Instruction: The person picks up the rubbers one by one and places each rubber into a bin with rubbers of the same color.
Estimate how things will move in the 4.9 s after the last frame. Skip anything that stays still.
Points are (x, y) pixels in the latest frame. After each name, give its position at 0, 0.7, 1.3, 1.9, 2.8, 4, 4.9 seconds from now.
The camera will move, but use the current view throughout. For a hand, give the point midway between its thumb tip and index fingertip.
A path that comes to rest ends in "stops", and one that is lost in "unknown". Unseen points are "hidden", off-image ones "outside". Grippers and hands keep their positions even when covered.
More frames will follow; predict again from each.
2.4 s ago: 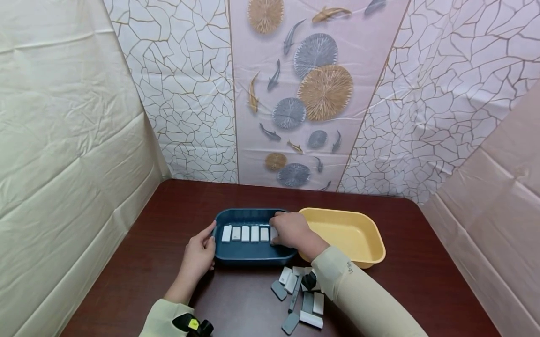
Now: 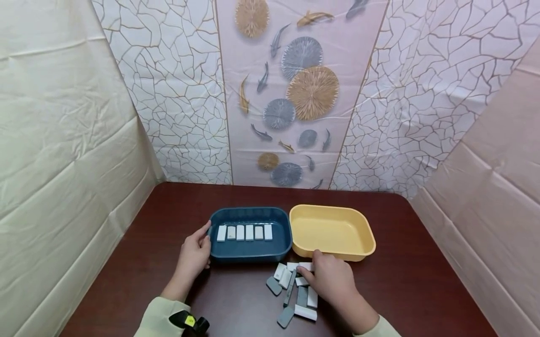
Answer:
white rectangular eraser: (307, 267) (306, 267) (293, 239) (279, 225) (277, 230) stops
right hand: (312, 268) (311, 267) (299, 241) (284, 228) (282, 231) stops

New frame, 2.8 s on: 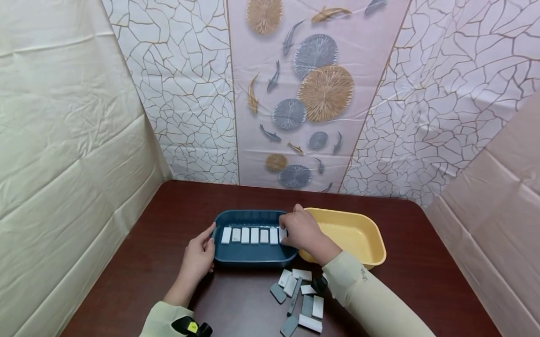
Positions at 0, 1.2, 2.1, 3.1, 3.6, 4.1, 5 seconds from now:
right hand: (288, 236) (286, 237) (285, 236) (323, 278) (308, 277) (306, 277) (310, 273)

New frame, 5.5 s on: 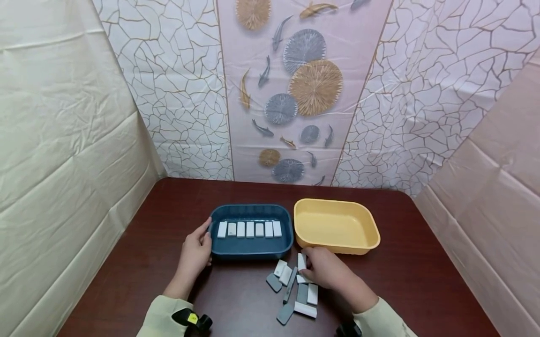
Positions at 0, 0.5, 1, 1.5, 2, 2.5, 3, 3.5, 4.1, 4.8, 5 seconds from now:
white rectangular eraser: (302, 262) (302, 258) (290, 244) (242, 231) (224, 243) stops
white rectangular eraser: (286, 275) (286, 275) (286, 275) (286, 275) (286, 275) (286, 275) (286, 275) (286, 275) (286, 274) (272, 262) (264, 248)
right hand: (306, 266) (308, 263) (295, 249) (247, 235) (229, 244) (227, 246) (245, 220) (292, 250) (287, 274) (272, 260) (263, 247)

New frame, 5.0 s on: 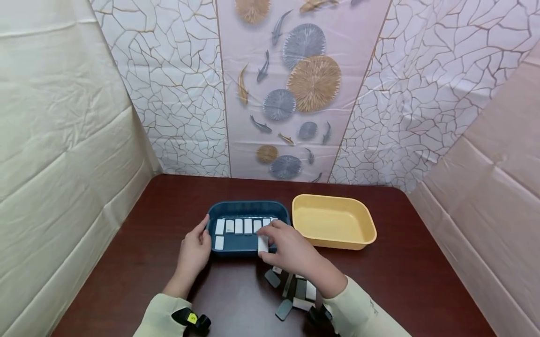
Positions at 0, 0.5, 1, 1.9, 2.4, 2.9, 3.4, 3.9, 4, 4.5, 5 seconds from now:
white rectangular eraser: (263, 244) (236, 235) (229, 242) stops
white rectangular eraser: (278, 270) (278, 270) (278, 270) (278, 270) (278, 270) (278, 267) (277, 267) (271, 243) (264, 236) (242, 238) (239, 242)
right hand: (262, 244) (238, 235) (232, 241) (232, 234) (296, 242) (281, 265) (282, 267) (274, 246) (268, 238) (247, 239) (245, 242)

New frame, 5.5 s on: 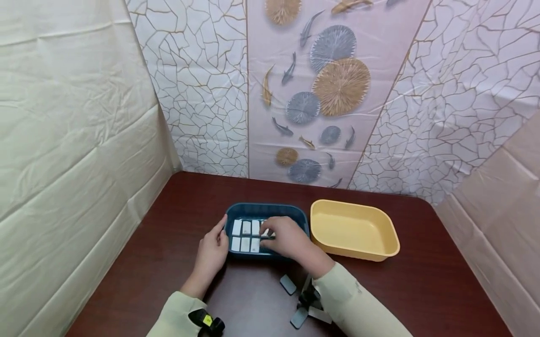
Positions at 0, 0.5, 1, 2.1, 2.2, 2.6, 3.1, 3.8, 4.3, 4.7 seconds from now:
white rectangular eraser: (322, 284) (322, 284) (321, 284) (336, 285) (333, 274) (284, 239) (266, 245) stops
right hand: (266, 238) (332, 271) (330, 288) (335, 282) (332, 273) (288, 243) (273, 247) (271, 248) (270, 247) (307, 240)

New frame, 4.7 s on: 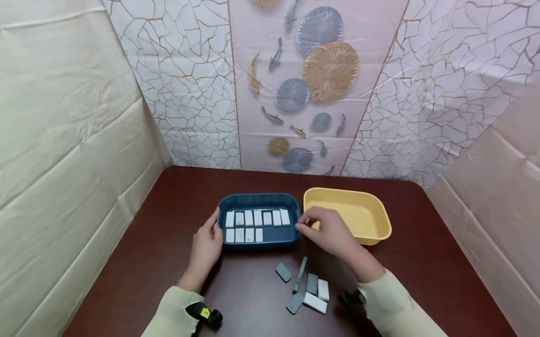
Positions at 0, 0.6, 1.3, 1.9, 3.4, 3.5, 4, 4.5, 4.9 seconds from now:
white rectangular eraser: (323, 289) (324, 290) (324, 280) (303, 245) (268, 234) stops
right hand: (301, 228) (325, 289) (325, 279) (305, 245) (269, 234) (269, 235) (275, 227) (314, 283) (318, 310)

